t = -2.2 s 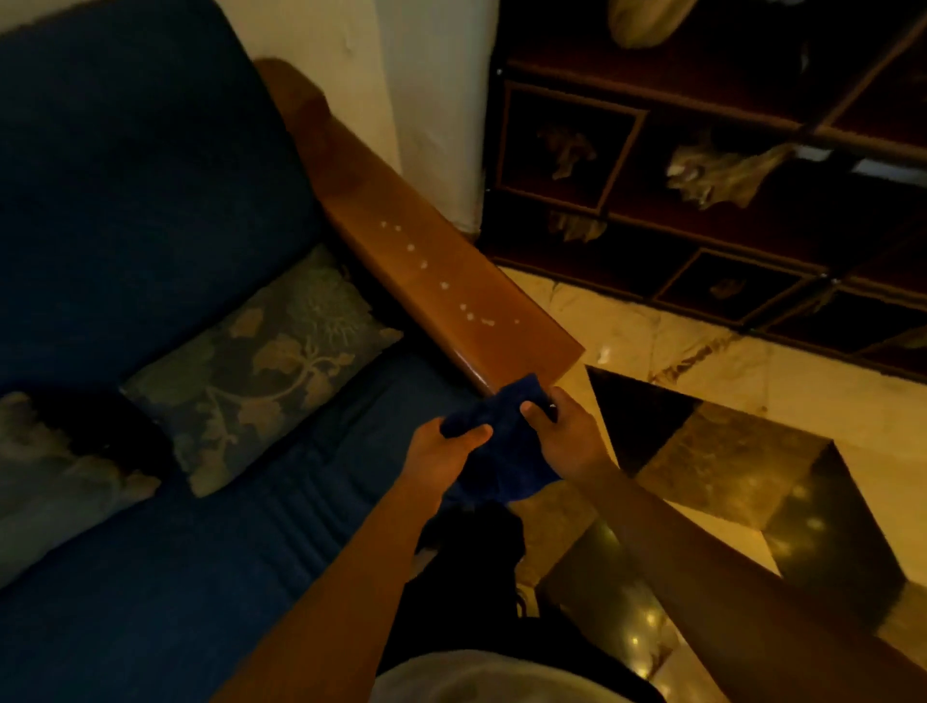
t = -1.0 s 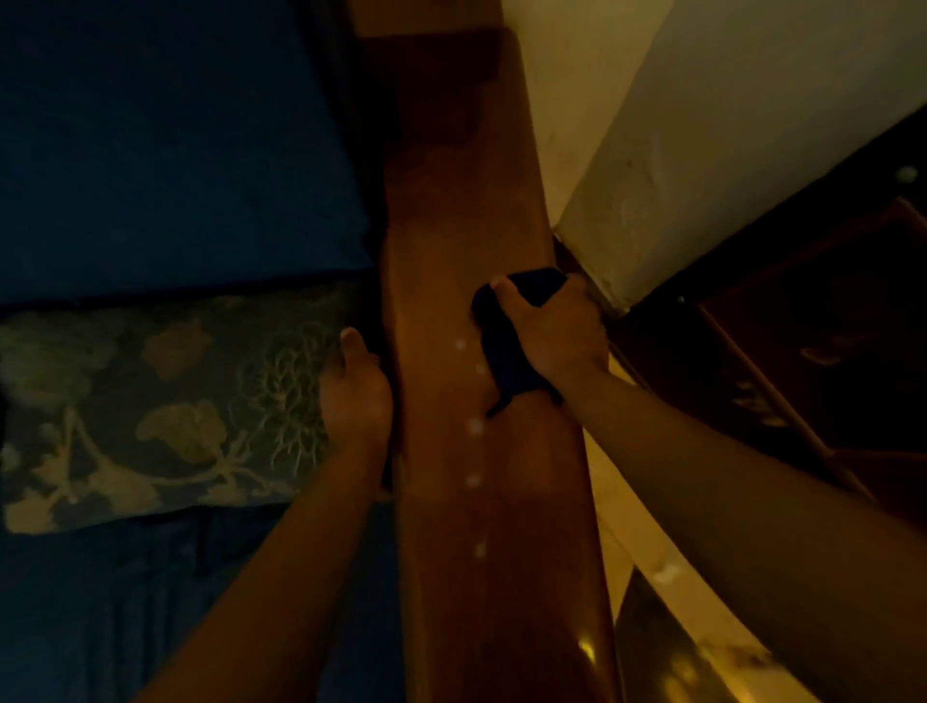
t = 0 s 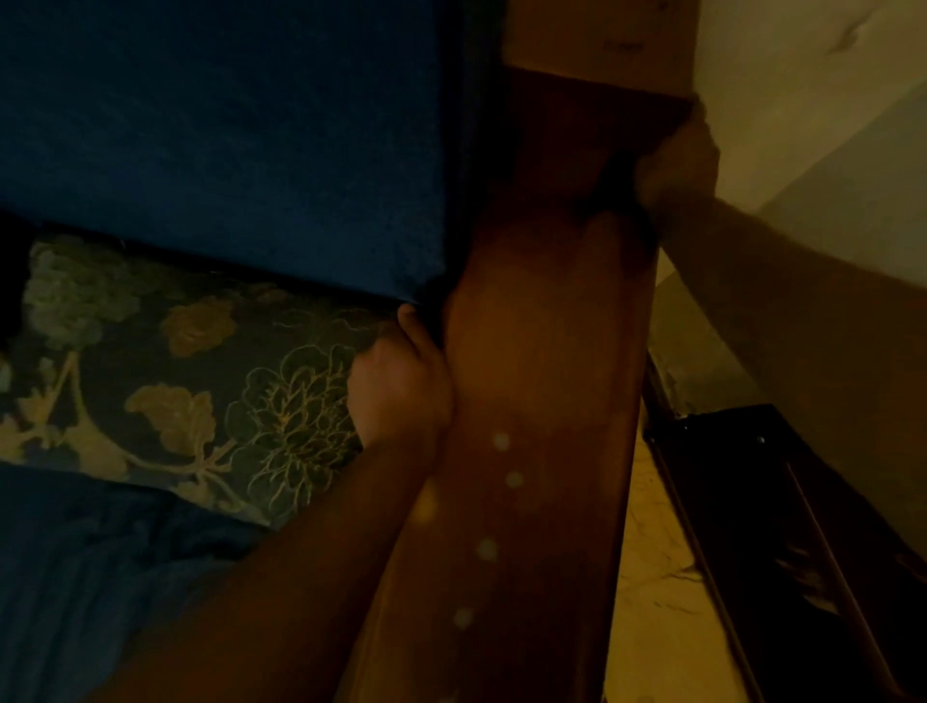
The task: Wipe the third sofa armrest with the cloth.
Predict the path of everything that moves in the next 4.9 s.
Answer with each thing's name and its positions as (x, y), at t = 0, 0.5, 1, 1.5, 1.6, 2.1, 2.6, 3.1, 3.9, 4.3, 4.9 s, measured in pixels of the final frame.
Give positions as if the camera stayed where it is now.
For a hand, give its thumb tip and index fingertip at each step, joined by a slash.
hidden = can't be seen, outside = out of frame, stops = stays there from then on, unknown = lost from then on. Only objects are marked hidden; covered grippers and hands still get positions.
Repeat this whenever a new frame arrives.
blue cloth: (626, 188) (584, 274) (544, 358) (468, 580) (475, 685) outside outside outside (445, 377) (426, 470) outside
left hand: (401, 299)/(423, 344) (353, 353)/(406, 392) (291, 485)/(375, 532) (305, 586)/(356, 666) (310, 603)/(366, 677) outside outside outside (259, 657)/(339, 689) outside outside
right hand: (650, 119)/(683, 109) (541, 224)/(630, 207) (474, 335)/(545, 284) (389, 577)/(426, 481) (430, 678)/(431, 563) outside/(367, 658) outside outside (395, 392)/(433, 368) (365, 495)/(417, 458) outside

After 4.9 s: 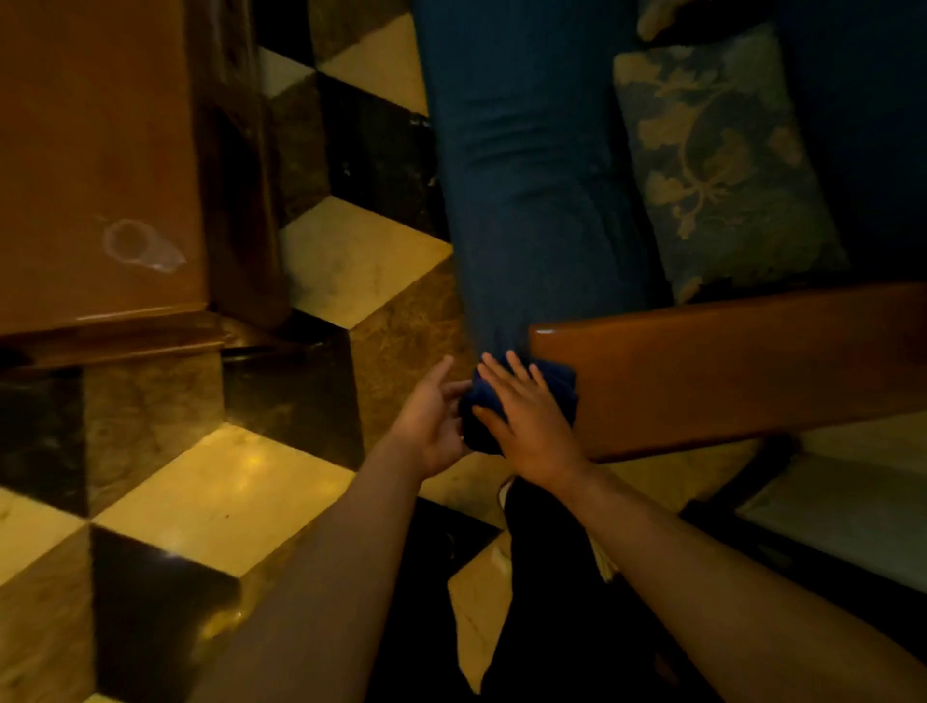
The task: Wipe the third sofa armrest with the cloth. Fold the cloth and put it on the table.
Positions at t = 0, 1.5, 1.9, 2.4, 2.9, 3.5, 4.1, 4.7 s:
blue cloth: (517, 406) outside outside outside outside outside outside outside
left hand: (455, 358)/(486, 384) outside outside outside outside outside outside outside
right hand: (473, 410)/(477, 367) outside outside outside outside outside outside outside

